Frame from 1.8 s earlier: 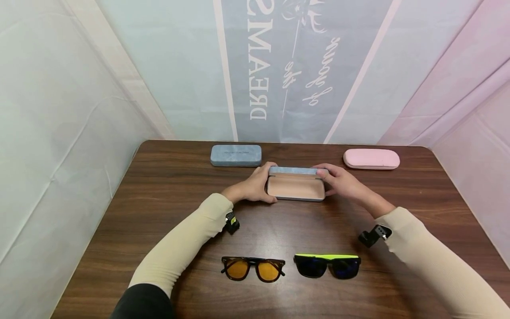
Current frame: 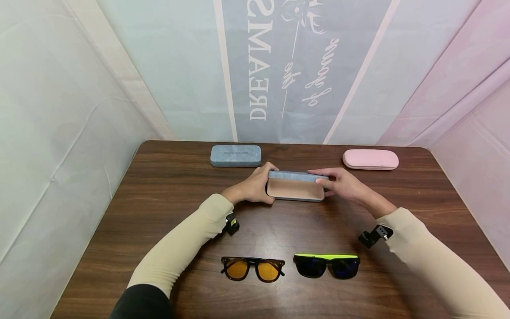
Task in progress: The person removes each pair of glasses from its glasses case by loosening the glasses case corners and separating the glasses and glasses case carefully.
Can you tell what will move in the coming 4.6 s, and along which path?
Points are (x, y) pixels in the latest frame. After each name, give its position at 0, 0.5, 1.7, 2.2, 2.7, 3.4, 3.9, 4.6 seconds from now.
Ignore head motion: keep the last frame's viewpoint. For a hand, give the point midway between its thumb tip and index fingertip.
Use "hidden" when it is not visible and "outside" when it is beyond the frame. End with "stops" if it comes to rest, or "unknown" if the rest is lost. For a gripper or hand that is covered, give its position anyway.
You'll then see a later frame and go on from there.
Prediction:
right hand: (317, 177) (316, 185) (317, 190) (319, 182) stops

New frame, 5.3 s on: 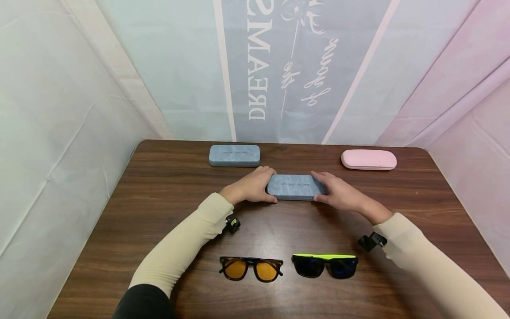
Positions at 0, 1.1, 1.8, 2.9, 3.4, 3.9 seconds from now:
blue-gray glasses case: (296, 187) (296, 187) (293, 187) (284, 184) (277, 184) (271, 183)
left hand: (281, 188) (282, 188) (279, 187) (269, 184) (262, 184) (255, 183)
right hand: (318, 185) (318, 186) (316, 186) (306, 183) (300, 181) (293, 182)

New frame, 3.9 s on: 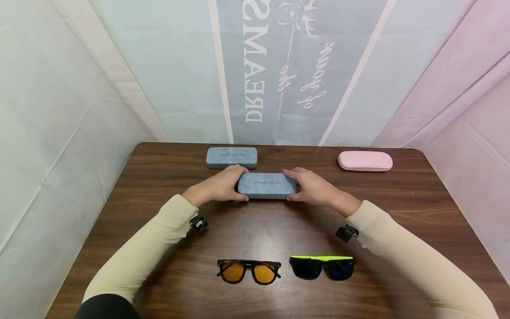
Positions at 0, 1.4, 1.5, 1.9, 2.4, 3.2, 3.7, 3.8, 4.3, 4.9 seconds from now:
blue-gray glasses case: (268, 185) (243, 183) (241, 183) (235, 184) (228, 186) stops
left hand: (252, 185) (227, 184) (226, 184) (220, 183) (214, 185) (214, 187) (214, 187) (216, 185) (220, 174) (231, 169)
right hand: (290, 184) (264, 182) (262, 182) (256, 182) (250, 185) (249, 185) (248, 186) (248, 186) (248, 182) (257, 176)

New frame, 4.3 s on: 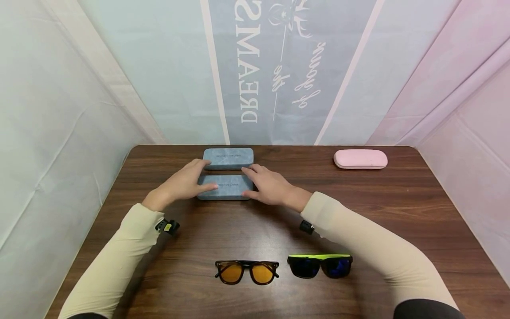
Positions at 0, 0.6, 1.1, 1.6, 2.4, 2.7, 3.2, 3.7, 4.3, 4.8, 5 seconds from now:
left hand: (216, 174) (227, 169) (241, 166) (260, 161) unknown
right hand: (244, 182) (253, 176) (265, 174) unknown

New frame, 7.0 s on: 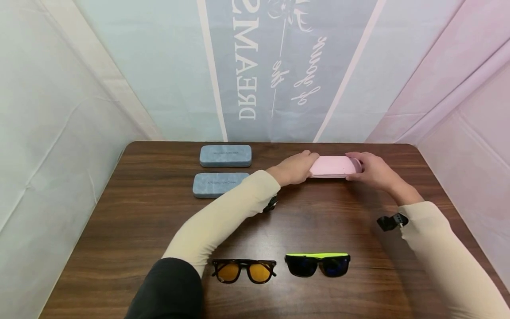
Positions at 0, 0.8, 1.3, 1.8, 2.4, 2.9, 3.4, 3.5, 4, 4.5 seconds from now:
pink glasses case: (334, 167) (305, 184) (296, 190) stops
left hand: (321, 167) (292, 184) (282, 190) (284, 194) stops
right hand: (352, 166) (324, 183) (314, 191) (313, 191) (310, 192) (309, 192) (309, 192) (309, 192) (311, 189) (312, 187)

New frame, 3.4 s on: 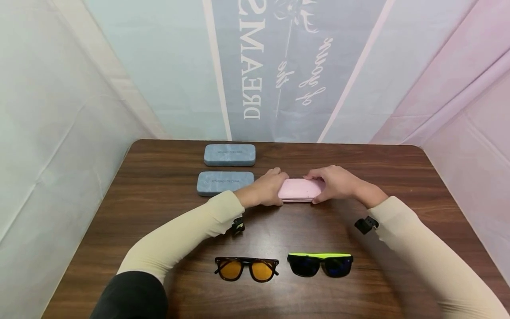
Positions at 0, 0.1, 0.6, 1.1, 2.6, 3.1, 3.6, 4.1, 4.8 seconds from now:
right hand: (312, 193) (312, 193) (315, 190) (315, 187) (316, 179) (318, 175) (317, 173) (315, 166) (313, 182)

